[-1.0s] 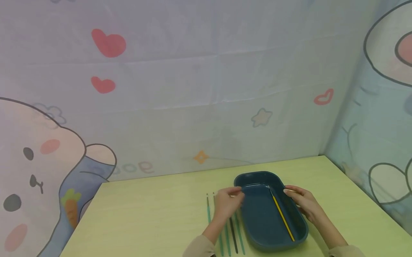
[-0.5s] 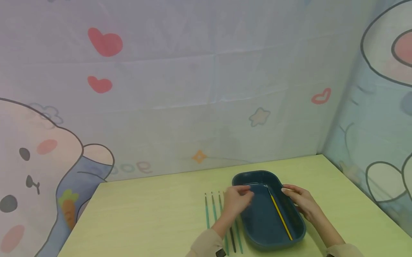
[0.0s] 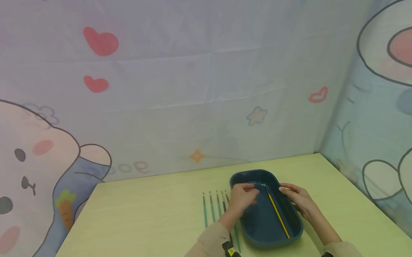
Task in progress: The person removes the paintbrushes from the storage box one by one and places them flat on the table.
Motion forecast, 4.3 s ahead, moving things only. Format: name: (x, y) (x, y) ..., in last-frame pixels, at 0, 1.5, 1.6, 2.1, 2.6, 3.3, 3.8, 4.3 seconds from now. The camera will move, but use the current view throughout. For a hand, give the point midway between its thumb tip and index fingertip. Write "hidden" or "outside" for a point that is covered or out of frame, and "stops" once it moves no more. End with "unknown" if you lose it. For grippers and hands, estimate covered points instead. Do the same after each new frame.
left hand: (252, 185) (264, 187) (265, 188) (268, 192) (270, 196) (269, 196) (270, 199) (268, 195)

